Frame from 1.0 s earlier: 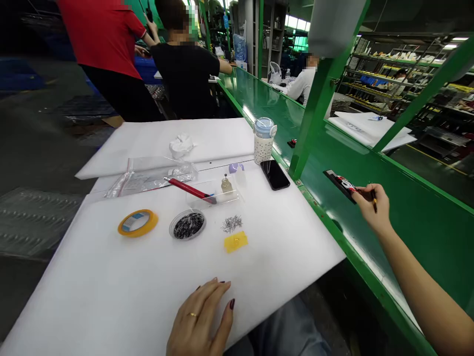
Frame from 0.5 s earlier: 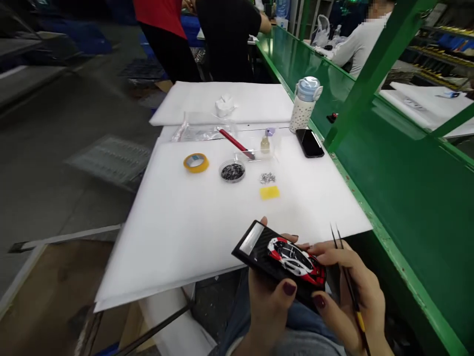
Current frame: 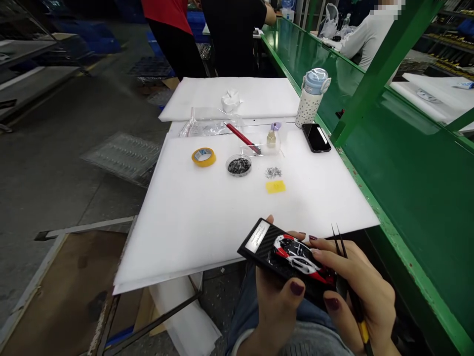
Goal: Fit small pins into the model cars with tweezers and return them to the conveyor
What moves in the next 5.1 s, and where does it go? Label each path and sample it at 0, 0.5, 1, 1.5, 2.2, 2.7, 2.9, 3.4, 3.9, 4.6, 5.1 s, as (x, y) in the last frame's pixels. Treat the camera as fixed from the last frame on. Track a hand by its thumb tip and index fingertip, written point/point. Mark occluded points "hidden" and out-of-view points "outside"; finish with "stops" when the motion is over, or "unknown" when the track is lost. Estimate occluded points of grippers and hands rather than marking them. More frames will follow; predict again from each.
red and white model car on black base: (293, 259) (295, 259) (291, 260) (293, 284) (303, 286) (299, 288) (297, 288) (278, 243) (279, 226) (280, 228) (291, 243)
black tweezers with yellow band: (354, 295) (361, 295) (365, 287) (373, 286) (348, 256) (329, 249) (327, 248) (360, 249) (340, 252) (337, 247) (340, 234)
left hand: (294, 280)/(265, 224) (296, 283)/(260, 223) (304, 288)/(262, 235) (326, 304)/(267, 268) (297, 290)/(280, 287) unknown
right hand: (318, 292)/(311, 254) (332, 296)/(322, 253) (338, 271)/(329, 238) (336, 271)/(328, 246) (321, 238)/(304, 230) (300, 233)/(287, 234) (298, 233)/(286, 235) (340, 231)/(324, 225) (308, 228)/(304, 214) (308, 222)/(302, 212) (310, 217)/(291, 222)

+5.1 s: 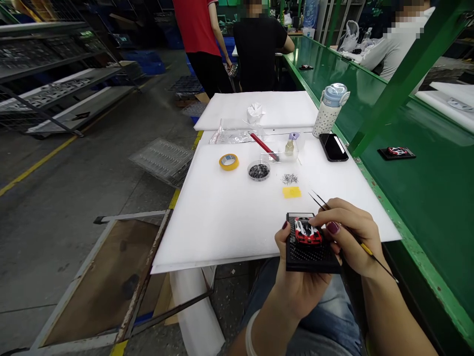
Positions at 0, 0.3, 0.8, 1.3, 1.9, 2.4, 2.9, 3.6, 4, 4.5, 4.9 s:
red and white model car on black base: (310, 240) (309, 241) (308, 241) (311, 241) (324, 232) outside outside outside stops
red and white model car on black base: (396, 153) (396, 153) (396, 153) (396, 153) (396, 153) (396, 153) (396, 153) (454, 165) (396, 209) (320, 266) (319, 268)
black tweezers with yellow band: (355, 238) (355, 239) (353, 239) (353, 236) (364, 273) (441, 254) (470, 268) (468, 243) (466, 216) (387, 252) (385, 258)
left hand: (297, 217)/(318, 226) (296, 217)/(314, 226) (290, 219)/(312, 226) (290, 222)/(314, 224) (294, 214)/(321, 211) (323, 213)/(334, 211) (320, 219)/(321, 222) (309, 218)/(309, 227) (344, 231)/(368, 240) (298, 257)/(342, 259) (294, 258)/(339, 263)
right hand: (326, 221)/(308, 224) (324, 222)/(304, 226) (324, 223)/(305, 228) (326, 222)/(308, 227) (342, 252)/(338, 254) (426, 241)/(422, 242) (449, 243)/(451, 254) (411, 178)/(441, 176) (398, 223)/(421, 193) (330, 233)/(313, 246) (327, 240)/(312, 251)

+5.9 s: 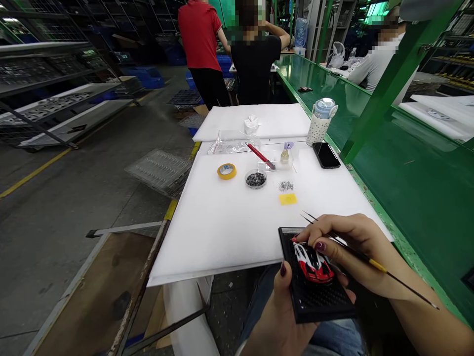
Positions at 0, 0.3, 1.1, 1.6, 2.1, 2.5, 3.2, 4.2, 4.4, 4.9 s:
red and white model car on black base: (315, 271) (303, 260) (272, 215) (264, 212) (263, 209) (264, 212) (264, 212) (265, 211) (265, 209) (263, 205)
black tweezers with yellow band: (369, 260) (352, 219) (302, 157) (313, 189) (311, 198) (326, 175) (297, 148) (296, 160) stops
thin glue needle with dark knob: hidden hidden hidden (297, 205) (294, 210) (302, 177) (287, 144) stops
left hand: (284, 258)/(331, 263) (285, 255)/(320, 240) (265, 222)/(287, 228) (261, 222)/(284, 227) (260, 220)/(283, 227) (257, 220)/(279, 225) (257, 220)/(278, 221) (255, 223)/(280, 229) (255, 221)/(280, 227) (254, 217)/(277, 219)
right hand: (311, 241)/(306, 254) (317, 204)/(315, 210) (286, 150)/(288, 148) (295, 175)/(304, 192) (290, 185)/(302, 201) (310, 156)/(313, 167) (280, 134)/(290, 141) (284, 171)/(288, 168) stops

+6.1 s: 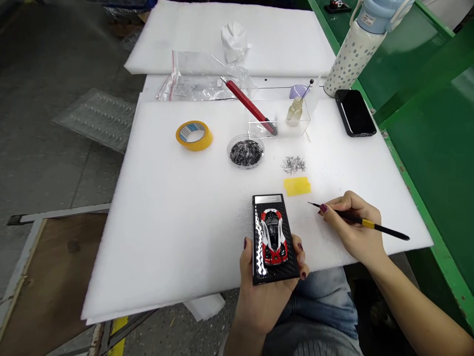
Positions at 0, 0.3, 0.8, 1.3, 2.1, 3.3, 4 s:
black tweezers with yellow band: (359, 221) (363, 223) (363, 211) (364, 227) (340, 182) (353, 228) (356, 206)
tiny black pin: (308, 202) (310, 203) (309, 192) (309, 214) (309, 213) (301, 218) (305, 185)
left hand: (253, 233)/(285, 235) (252, 235)/(286, 235) (252, 233)/(287, 231) (250, 236)/(288, 222) (250, 235)/(290, 221) (248, 230)/(287, 222) (248, 234)/(285, 221)
right hand: (320, 205)/(334, 218) (321, 206)/(337, 219) (323, 194)/(336, 205) (323, 212)/(336, 229) (313, 195)/(325, 194) (323, 220)/(335, 229) (317, 187)/(332, 200)

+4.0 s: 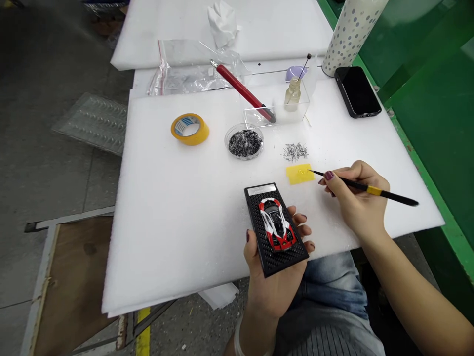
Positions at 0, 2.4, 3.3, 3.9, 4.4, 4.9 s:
red and white model car on black base: (276, 226) (287, 242) stops
black tweezers with yellow band: (364, 187) (340, 248) (331, 246) (342, 249) stops
tiny black pin: (308, 170) (284, 224) (279, 223) (284, 222) (284, 221) hidden
left hand: (253, 222)/(290, 208) (258, 236)/(300, 224) (259, 234)/(300, 223) (258, 233)/(296, 222) (257, 232)/(296, 223) (256, 229)/(296, 222)
right hand: (321, 172)/(337, 184) (311, 237)/(339, 263) (307, 227)/(342, 265) (313, 244)/(343, 266) (312, 243)/(342, 261) (312, 243)/(333, 253)

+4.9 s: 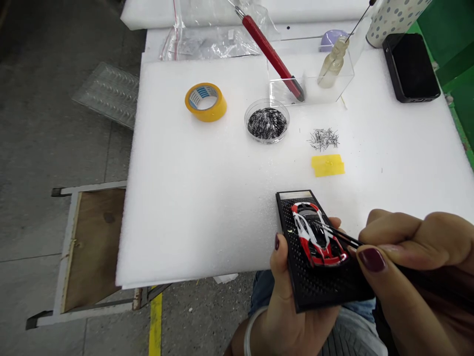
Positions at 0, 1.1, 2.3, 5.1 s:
red and white model car on black base: (318, 244) (321, 238) (296, 284) outside
black tweezers with yellow band: (404, 267) (421, 235) hidden hidden
left hand: (281, 227)/(329, 224) (290, 238)/(332, 220) unknown
right hand: (351, 253)/(396, 277) (388, 211)/(403, 227) unknown

